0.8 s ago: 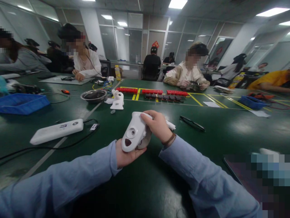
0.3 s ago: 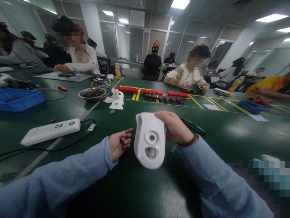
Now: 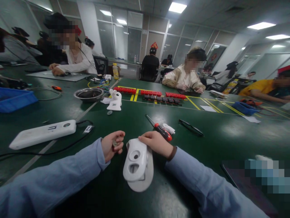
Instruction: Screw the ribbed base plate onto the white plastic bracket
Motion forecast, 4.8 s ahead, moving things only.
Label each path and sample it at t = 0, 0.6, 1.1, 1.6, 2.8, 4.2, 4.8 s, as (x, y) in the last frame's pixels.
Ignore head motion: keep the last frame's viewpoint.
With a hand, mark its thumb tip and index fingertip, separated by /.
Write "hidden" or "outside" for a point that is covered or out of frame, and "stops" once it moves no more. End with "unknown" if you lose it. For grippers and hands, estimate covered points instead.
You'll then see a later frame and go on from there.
white plastic clamp bracket with ribbed base: (138, 163) (138, 166) (137, 167) (138, 169) (134, 188) (136, 147) (131, 156)
small white two-pronged hinge piece: (169, 128) (168, 125) (142, 141) (141, 150) hidden (133, 127) (135, 128)
round metal washer: (116, 144) hidden hidden hidden (122, 153) (139, 144) (134, 147)
left hand: (122, 132)/(124, 135) (129, 163)/(135, 137) (133, 161)/(138, 144) (133, 163)/(138, 145) (134, 134)/(138, 130) (132, 140)/(127, 152) (130, 147)/(125, 153)
right hand: (138, 137)/(140, 141) (166, 124)/(169, 126) (137, 149)/(137, 143) (135, 159)/(133, 145) (123, 155)/(120, 146) (142, 144)/(143, 146) (140, 145)/(140, 139)

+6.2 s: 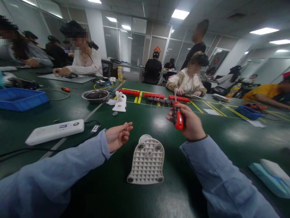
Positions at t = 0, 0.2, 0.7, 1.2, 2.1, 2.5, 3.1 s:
red and black screwdriver: (177, 114) (197, 108) (204, 110) (205, 111) (221, 125) (214, 126) (207, 120)
small screw: hidden hidden hidden (136, 141) (143, 147) (143, 148) (138, 147)
left hand: (127, 125)/(131, 124) (127, 128)/(133, 126) (144, 150)/(138, 143) (138, 136)/(140, 137) (145, 146)/(148, 130) (144, 149)/(146, 131) (137, 141)/(142, 127)
right hand: (180, 110)/(174, 105) (199, 104)/(189, 91) (204, 108)/(195, 102) (224, 101)/(203, 106) (238, 113)/(215, 120) (215, 116)/(205, 121) (210, 110)/(198, 117)

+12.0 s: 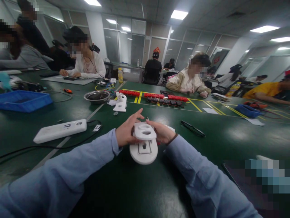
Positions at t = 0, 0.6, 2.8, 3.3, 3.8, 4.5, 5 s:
white plastic clamp bracket with ribbed base: (144, 143) (140, 127) (137, 147) (137, 152) (135, 159) (137, 162) (137, 163)
small white two-pronged hinge piece: (171, 129) (171, 129) (171, 129) (171, 129) (165, 125) (138, 141) (137, 142)
left hand: (146, 141)/(143, 111) (135, 130)/(143, 126) unknown
right hand: (146, 120)/(142, 125) (149, 116)/(149, 111) (140, 125)/(140, 130) (141, 131)/(137, 133) (162, 125)/(168, 123) (133, 149)/(135, 140) (136, 126)/(134, 146)

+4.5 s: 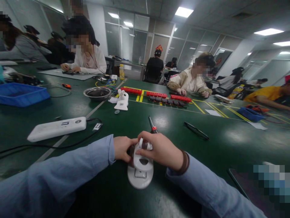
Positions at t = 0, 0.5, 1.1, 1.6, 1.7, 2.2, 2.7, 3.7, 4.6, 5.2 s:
white plastic clamp bracket with ribbed base: (141, 166) (141, 167) (141, 168) (142, 169) (141, 169) (142, 168) (146, 172) (141, 167) (141, 154) (140, 153)
small white two-pronged hinge piece: (144, 145) (145, 147) (145, 146) (147, 148) (147, 148) (147, 145) (148, 150) (145, 147) (141, 130) (141, 130)
round metal washer: hidden hidden hidden hidden hidden hidden (112, 117) hidden hidden (141, 145)
left hand: (134, 160)/(139, 150) (133, 163)/(137, 152) (134, 163)/(137, 151) (133, 162)/(138, 147) (134, 161)/(138, 147) (134, 162)/(138, 148) (97, 97)/(121, 104) (134, 165)/(141, 138) (137, 154)/(138, 151) (137, 147)/(132, 153)
right hand: (137, 152)/(139, 142) (142, 128)/(139, 149) (142, 130)/(138, 151) (145, 128)/(138, 149) (145, 128)/(137, 149) (144, 131)/(139, 149) (164, 116)/(153, 122) (230, 102)/(215, 97) (147, 150)/(146, 152) (148, 146)/(144, 136)

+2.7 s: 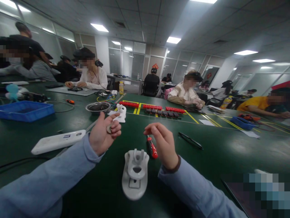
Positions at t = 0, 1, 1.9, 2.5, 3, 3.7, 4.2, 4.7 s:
white plastic clamp bracket with ribbed base: (135, 176) (135, 176) (135, 163) (134, 162) (133, 165) (140, 173) stops
small white two-pronged hinge piece: (138, 156) (138, 155) (135, 140) (134, 140) (135, 140) hidden hidden hidden
red and black screwdriver: (151, 144) (151, 144) (151, 144) (151, 144) (151, 144) (149, 143) (158, 129) (173, 114)
round metal washer: (109, 129) hidden hidden (135, 154) hidden hidden hidden hidden
left hand: (98, 112)/(118, 118) (128, 173)/(135, 148) (131, 163)/(132, 161) (131, 156)/(127, 163) (129, 156)/(126, 164) (131, 147)/(124, 156) (128, 143)/(131, 141) (129, 139)/(133, 138)
right hand: (151, 127)/(143, 132) (189, 115)/(182, 112) (140, 159)/(139, 161) (141, 155)/(138, 146) (136, 154)/(137, 146) (148, 138)/(148, 139) (159, 126)/(156, 119) (170, 118)/(168, 115)

